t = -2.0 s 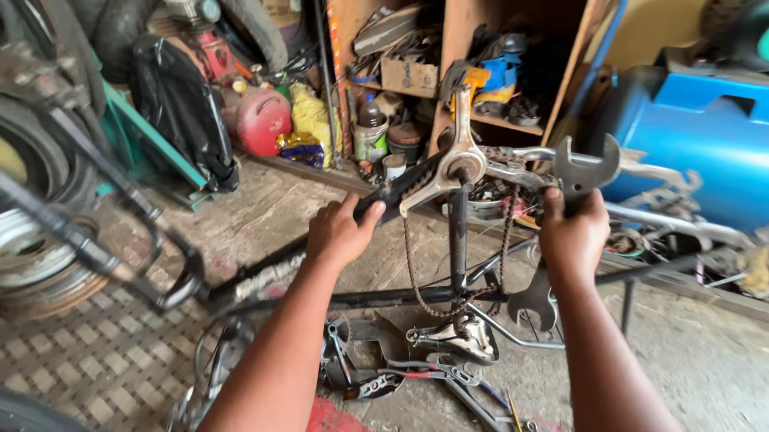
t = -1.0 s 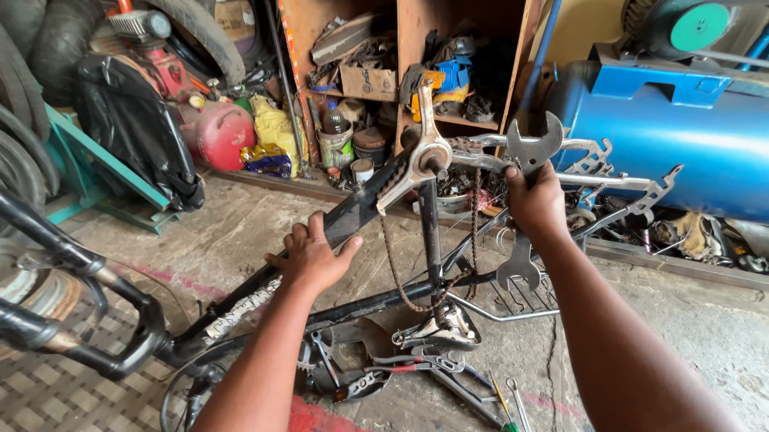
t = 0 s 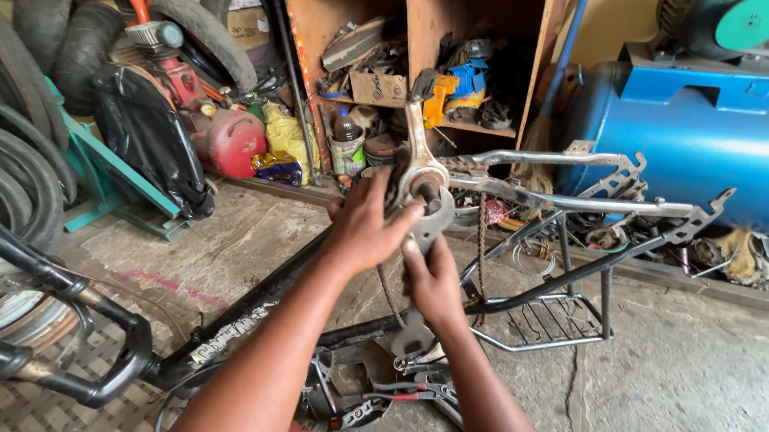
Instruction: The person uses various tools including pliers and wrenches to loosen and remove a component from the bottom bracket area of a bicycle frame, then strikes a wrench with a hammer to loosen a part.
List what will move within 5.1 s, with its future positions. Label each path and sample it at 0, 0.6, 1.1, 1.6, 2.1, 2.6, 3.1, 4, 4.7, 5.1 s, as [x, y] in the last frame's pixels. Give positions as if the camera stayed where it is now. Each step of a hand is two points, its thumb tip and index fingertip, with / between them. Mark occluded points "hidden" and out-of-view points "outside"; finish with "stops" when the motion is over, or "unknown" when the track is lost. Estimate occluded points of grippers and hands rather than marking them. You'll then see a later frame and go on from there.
large double open-ended steel wrench: [421, 271] [426, 248] [429, 248] [492, 245] [483, 99] [443, 59] [438, 42] [438, 59] [446, 54] [442, 65]
left hand: [420, 210]/[388, 165] [415, 199]/[388, 165] [414, 202]/[385, 168] [389, 221]/[368, 185] [407, 192]/[400, 156] [406, 186]/[400, 152] [452, 144]/[440, 124] [450, 135]/[436, 129] [446, 156]/[438, 158] [445, 160]/[437, 165]
right hand: [410, 244]/[412, 239] [422, 253]/[408, 273] [425, 255]/[417, 277] [478, 247]/[492, 266] [468, 124]/[516, 84] [439, 108]/[453, 57] [429, 108]/[390, 35] outside outside outside

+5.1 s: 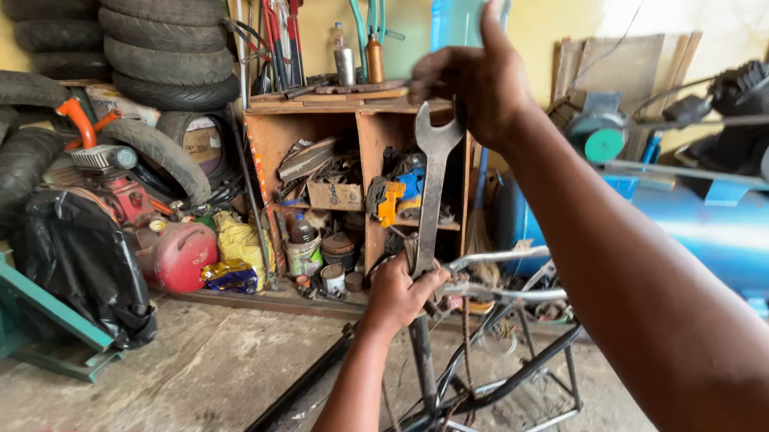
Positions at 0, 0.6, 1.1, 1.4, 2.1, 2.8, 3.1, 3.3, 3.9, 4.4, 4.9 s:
large double open-ended steel wrench: [431, 198] [426, 190] [548, 254] [544, 362] [442, 382] [465, 328] [434, 345] [462, 329] [445, 343] [473, 318] [462, 330]
left hand: [446, 270]/[437, 274] [443, 269]/[435, 269] [414, 267]/[418, 273] [401, 330]/[441, 361] [422, 334]/[410, 317] [412, 305]/[382, 280] [412, 306]/[383, 282] [414, 307]/[383, 282] stops
right hand: [506, 11]/[438, 71] [440, 93]/[436, 114] [610, 210]/[605, 205] [673, 399]/[630, 371] [445, 394]/[443, 382] [461, 332]/[455, 332] [443, 356]/[435, 354] [459, 335]/[457, 325] [446, 348]/[443, 356] [475, 326]/[472, 318] [467, 339]/[462, 335]

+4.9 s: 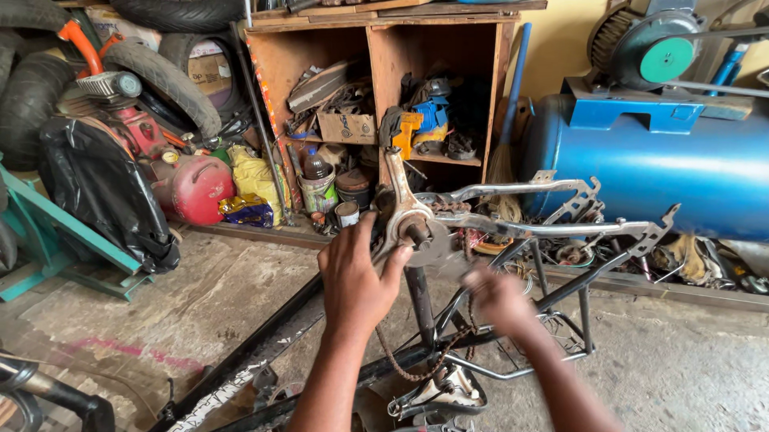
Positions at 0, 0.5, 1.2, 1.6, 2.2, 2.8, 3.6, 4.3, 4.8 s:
large double open-ended steel wrench: [466, 274] [483, 283] [416, 312] [415, 285] [420, 281] [418, 286] [424, 288] [454, 272] [456, 305]
left hand: [408, 246]/[373, 213] [405, 251]/[373, 210] [405, 261]/[369, 210] [397, 242]/[374, 214] [399, 247]/[370, 213] [401, 249]/[372, 213] [403, 244]/[372, 209] [405, 248]/[368, 210] [391, 257]/[409, 236]
right hand: [469, 283]/[466, 279] [486, 301]/[484, 294] [418, 308]/[397, 329] [417, 278]/[403, 303] [422, 281]/[412, 307] [424, 285]/[410, 311] [427, 284]/[422, 312] [452, 276]/[457, 305] [461, 298]/[444, 326]

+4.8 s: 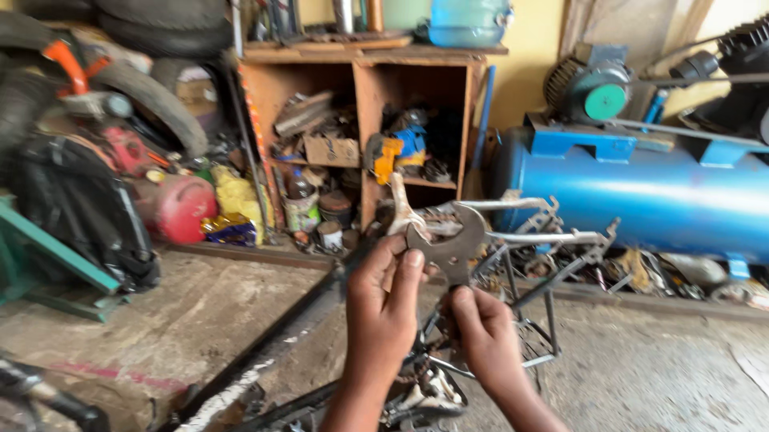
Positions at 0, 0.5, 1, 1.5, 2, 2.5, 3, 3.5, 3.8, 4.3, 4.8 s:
large double open-ended steel wrench: [460, 294] [445, 292] [441, 288] [478, 268] [472, 275] [433, 310] [424, 294] [416, 291] [421, 288] [418, 289] [425, 285]
left hand: [419, 253]/[429, 239] [369, 238]/[386, 224] [359, 239]/[378, 221] [371, 230]/[396, 225] [421, 269]/[411, 253] [410, 267]/[404, 264] [401, 258]/[395, 261] [415, 277]/[405, 275] [419, 277]/[395, 268] [419, 282]/[400, 275] [428, 302]/[428, 282]
right hand: [460, 294]/[446, 318] [457, 290]/[426, 297] [447, 296]/[437, 283] [458, 283]/[486, 251] [467, 286]/[457, 289] [425, 309]/[428, 296] [413, 305]/[421, 293] [413, 294]/[425, 281] [426, 288]/[431, 278] [419, 290]/[421, 280] [422, 283]/[427, 270]

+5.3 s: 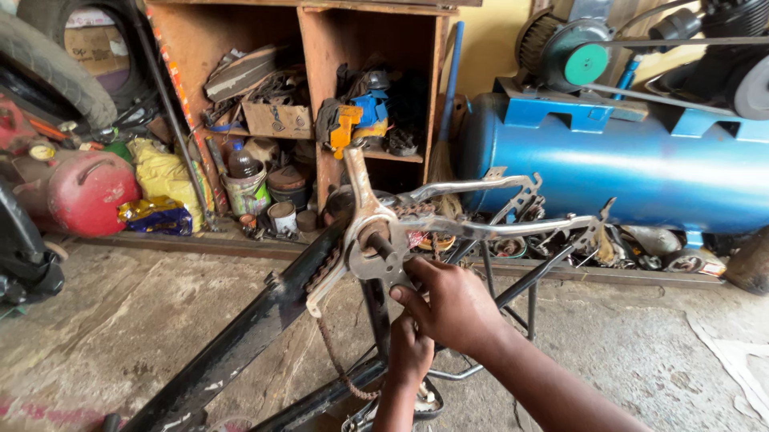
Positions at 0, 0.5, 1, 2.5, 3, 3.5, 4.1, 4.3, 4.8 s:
large double open-ended steel wrench: [402, 292] [400, 288] [406, 281] [390, 297] [403, 288] [396, 283] stops
left hand: [430, 311]/[432, 306] [427, 309]/[417, 287] [446, 294]/[439, 267] [406, 307]/[411, 323] [423, 298]/[423, 295] [430, 276]/[419, 239] [439, 282]/[426, 251] [433, 284]/[423, 253] [428, 280]/[423, 255]
right hand: [392, 291]/[408, 276] [373, 290]/[389, 228] [380, 286]/[420, 241] [367, 294]/[413, 188] [377, 291]/[413, 190] [396, 294]/[443, 193] [403, 290]/[439, 192] [396, 289]/[447, 192] [403, 293]/[443, 186]

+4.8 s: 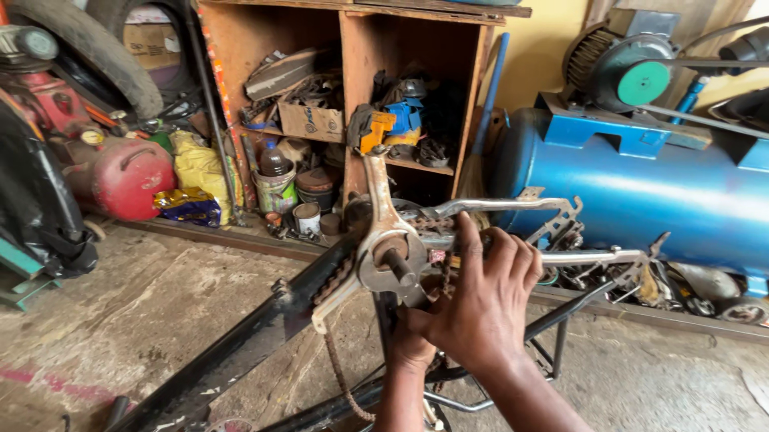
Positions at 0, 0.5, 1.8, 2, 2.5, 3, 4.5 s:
large double open-ended steel wrench: [412, 298] [412, 306] [363, 333] [354, 329] [323, 333] [335, 331] [364, 321]
left hand: [448, 300]/[445, 273] [427, 323]/[426, 311] [376, 282]/[325, 239] [372, 281]/[322, 233] [369, 271]/[328, 236] [366, 272]/[323, 238] [395, 297]/[312, 230]
right hand: [420, 312]/[472, 203] [414, 305]/[477, 238] [360, 348]/[338, 357] [352, 344]/[332, 362] [322, 348]/[288, 366] [342, 338]/[310, 375] [357, 357]/[342, 377]

